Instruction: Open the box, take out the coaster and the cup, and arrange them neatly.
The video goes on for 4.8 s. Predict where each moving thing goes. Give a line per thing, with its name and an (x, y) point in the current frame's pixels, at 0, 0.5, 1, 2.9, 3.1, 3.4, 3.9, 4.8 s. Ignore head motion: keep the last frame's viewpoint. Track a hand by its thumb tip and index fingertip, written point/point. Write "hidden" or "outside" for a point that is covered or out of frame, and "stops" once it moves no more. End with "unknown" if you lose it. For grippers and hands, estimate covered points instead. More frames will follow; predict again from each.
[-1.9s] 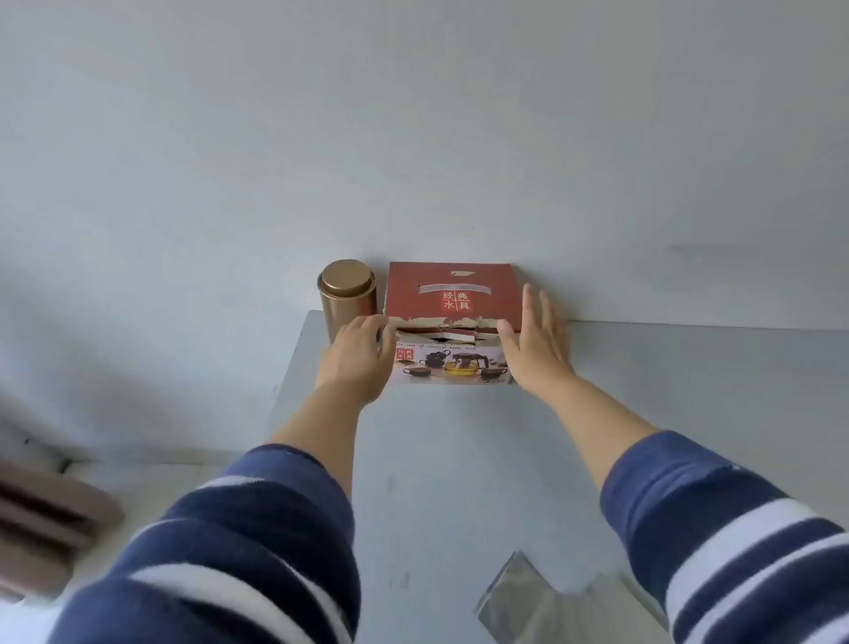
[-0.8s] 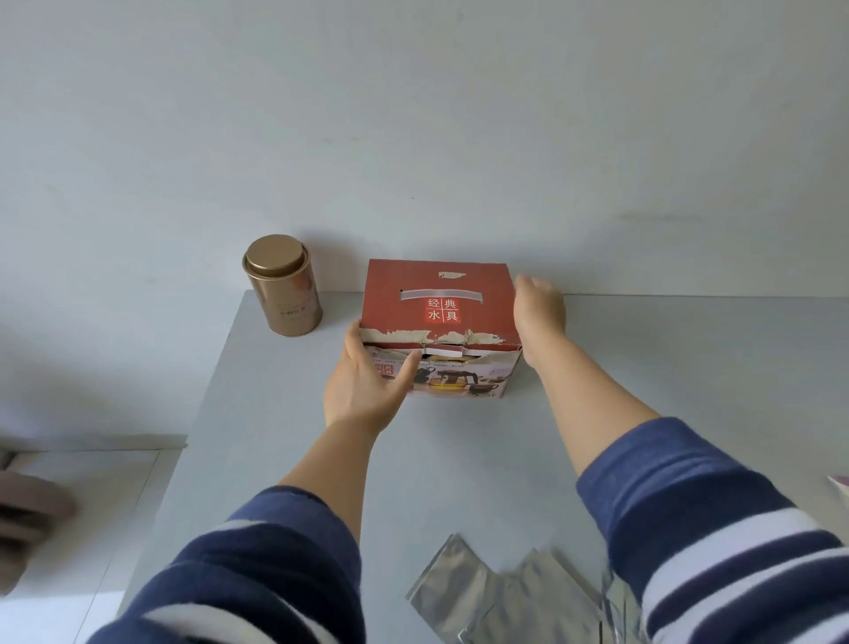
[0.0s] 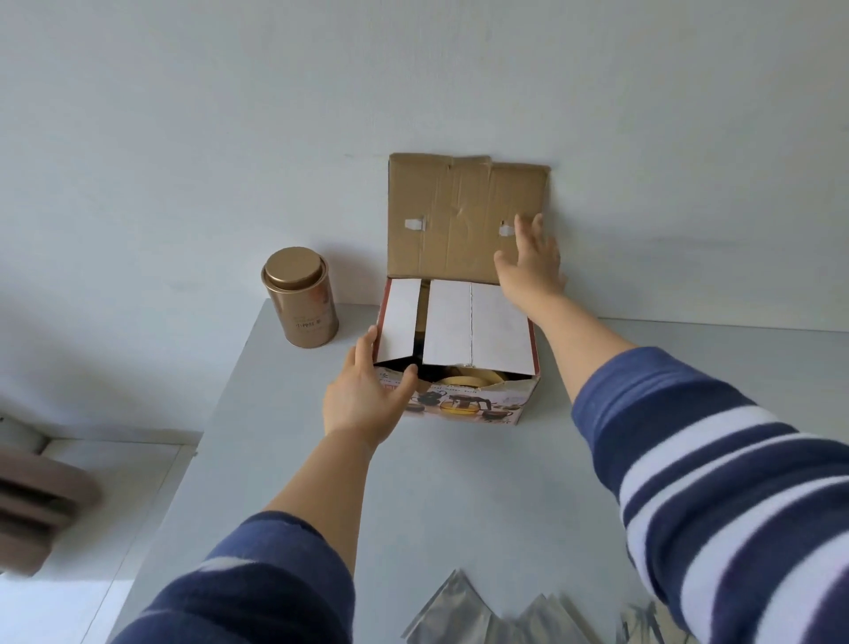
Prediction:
round wooden coaster: hidden (413, 308) (413, 308) hidden (417, 307) (420, 302) (489, 248) (639, 330)
round wooden coaster: hidden (412, 324) (412, 324) hidden (418, 323) (424, 319) (491, 266) (639, 341)
round wooden coaster: (471, 378) (471, 378) (471, 378) (527, 327) (537, 334) (538, 335) (619, 297) (729, 338)
round wooden coaster: hidden hidden (465, 380) (516, 342) (525, 346) (526, 346) (613, 310) (743, 346)
left hand: (411, 361)/(373, 325) (361, 342)/(319, 319) (361, 343)/(369, 351) unknown
right hand: (499, 252)/(516, 216) (444, 382)/(469, 299) (591, 332)/(584, 332) (554, 345)/(555, 327) (555, 357)/(558, 341) (555, 358)/(561, 345) (643, 317)/(648, 316) (775, 355)/(757, 347)

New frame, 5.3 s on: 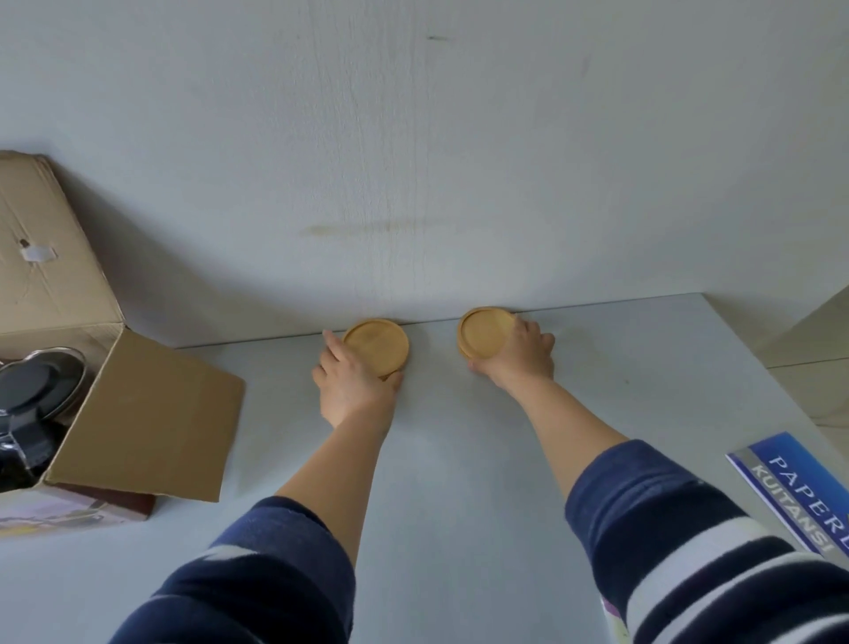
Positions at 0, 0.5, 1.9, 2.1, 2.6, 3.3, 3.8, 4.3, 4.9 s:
round wooden coaster: (377, 345) (378, 348) (385, 448) stops
round wooden coaster: (488, 331) (498, 336) (513, 437) stops
glass cup with black holder: outside outside outside outside outside outside outside (354, 346) (376, 333)
glass cup with black holder: hidden hidden outside outside outside outside (157, 327) (489, 328) (493, 318)
left hand: (400, 370)/(321, 330) (409, 364)/(338, 341) outside outside outside outside (6, 413)/outside (381, 370)/(338, 322) (393, 352)/(358, 311)
right hand: (468, 360)/(519, 316) (470, 365)/(530, 325) (3, 422)/(84, 343) outside/(9, 352) outside/(19, 380) outside (43, 338)/(204, 305) (440, 339)/(505, 316) (456, 322)/(516, 308)

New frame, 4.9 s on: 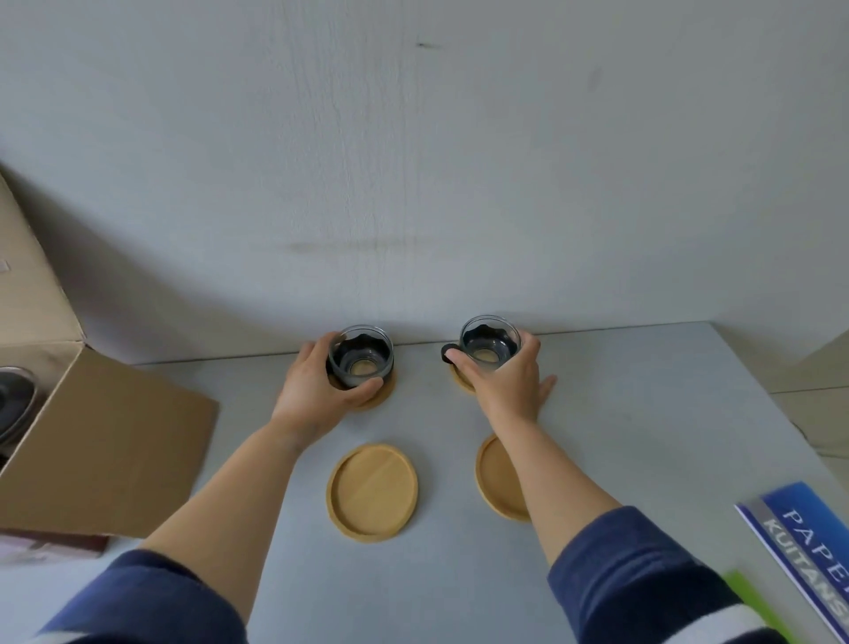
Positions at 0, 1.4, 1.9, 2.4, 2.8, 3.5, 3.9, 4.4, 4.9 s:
glass cup with black holder: outside outside outside outside outside outside (260, 370) (522, 462) (532, 465)
glass cup with black holder: outside outside outside outside outside outside (91, 388) (378, 474) (380, 485)
left hand: (379, 379)/(345, 332) outside outside outside outside outside (122, 434)/(86, 333) (405, 518)/(362, 432) (406, 522)/(364, 447)
right hand: (448, 347)/(514, 333) outside outside outside outside/(10, 319) outside/(54, 332) (188, 396)/(314, 334) (467, 477)/(543, 432) (486, 488)/(555, 444)

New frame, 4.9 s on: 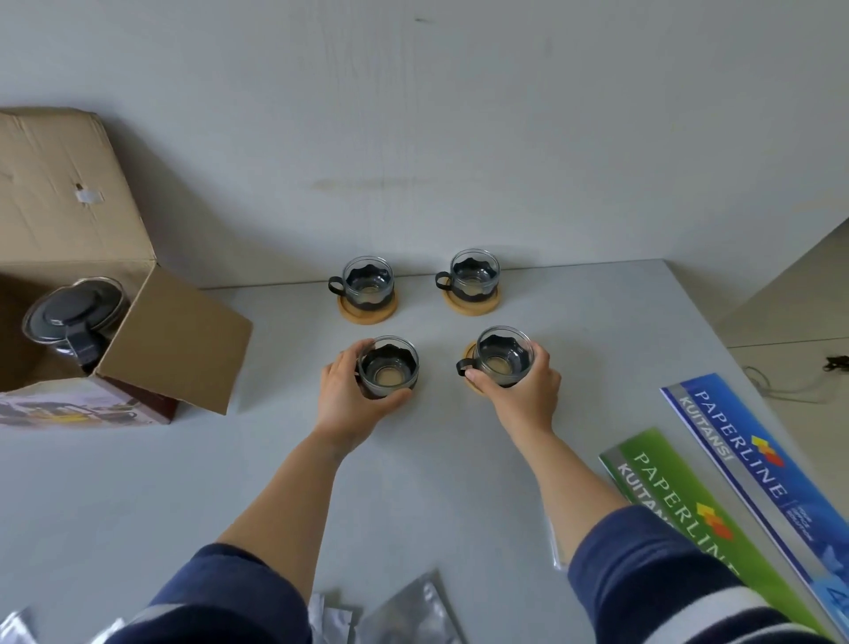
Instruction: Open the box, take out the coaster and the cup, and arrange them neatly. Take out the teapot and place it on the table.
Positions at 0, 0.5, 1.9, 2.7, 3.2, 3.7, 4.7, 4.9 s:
red cardboard tea set box: (82, 319) (82, 319) (82, 319) (52, 345) (9, 386) (5, 387) (19, 385) (39, 360)
glass teapot with black lid: (77, 321) (77, 321) (64, 318) (202, 280) (255, 314) stops
left hand: (407, 391)/(375, 340) (381, 362)/(340, 313) (6, 377)/outside outside outside outside outside outside
right hand: (467, 372)/(523, 344) (454, 364)/(520, 297) (86, 336)/(122, 310) (198, 273)/(234, 272) (247, 320)/(288, 307) (136, 449)/(155, 461) outside/(87, 251) outside/(96, 219)

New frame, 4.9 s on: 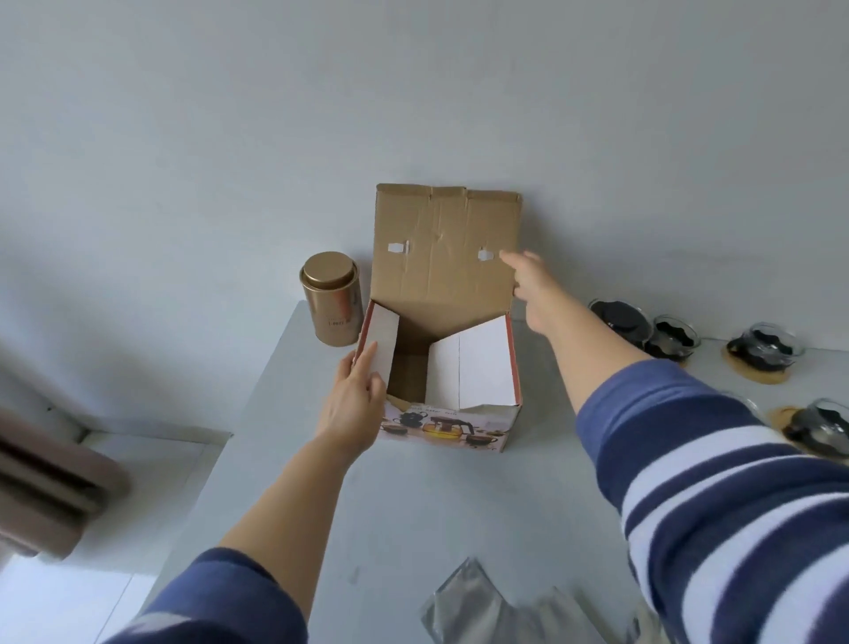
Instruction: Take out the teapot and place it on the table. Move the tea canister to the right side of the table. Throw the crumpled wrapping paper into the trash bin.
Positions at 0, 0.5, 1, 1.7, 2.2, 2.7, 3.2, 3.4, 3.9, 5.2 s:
red cardboard tea set box: (442, 356) (452, 320) stops
gold tea canister: (333, 297) (333, 297) (333, 297) (333, 297) (321, 293) (440, 247) (846, 348) outside outside outside
left hand: (375, 367)/(372, 338) (398, 315)/(400, 284) (397, 311)/(375, 296) (321, 435)/(329, 406) (319, 436)/(327, 403) (406, 446)/(411, 410) (660, 493)/(640, 448) (684, 485)/(653, 441) (695, 481)/(657, 440) (639, 534)/(598, 484)
right hand: (493, 252)/(518, 258) (502, 301)/(509, 273) (499, 336)/(493, 314) (314, 322)/(379, 289) (290, 311)/(347, 287) (397, 270)/(470, 244) (806, 364)/outside outside outside (835, 550)/(846, 499)

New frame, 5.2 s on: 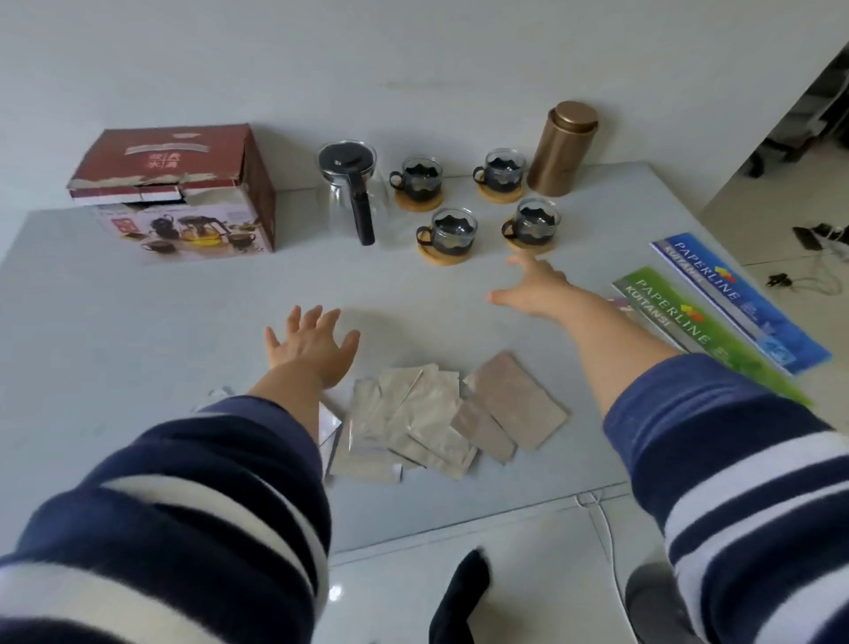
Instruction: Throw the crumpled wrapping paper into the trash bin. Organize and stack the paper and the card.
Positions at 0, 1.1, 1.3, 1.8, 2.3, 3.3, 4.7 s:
silver foil wrapping paper: (431, 418) (384, 441) (385, 445) (382, 461) (478, 434) outside hidden
small purple and white card: (604, 320) (604, 320) (604, 320) (604, 320) (604, 320) hidden (630, 318)
green Paperline receipt book: (696, 328) (696, 328) (696, 328) (696, 328) (696, 328) (696, 328) (743, 349)
left hand: (356, 328)/(336, 304) (366, 478)/(314, 418) (364, 478)/(319, 429) (360, 490)/(329, 463) (466, 470)/(443, 422) outside (656, 307)/(645, 287)
right hand: (485, 293)/(507, 259) (372, 459)/(442, 400) (373, 463)/(437, 399) (374, 457)/(421, 428) (487, 445)/(512, 403) outside (733, 331)/(725, 308)

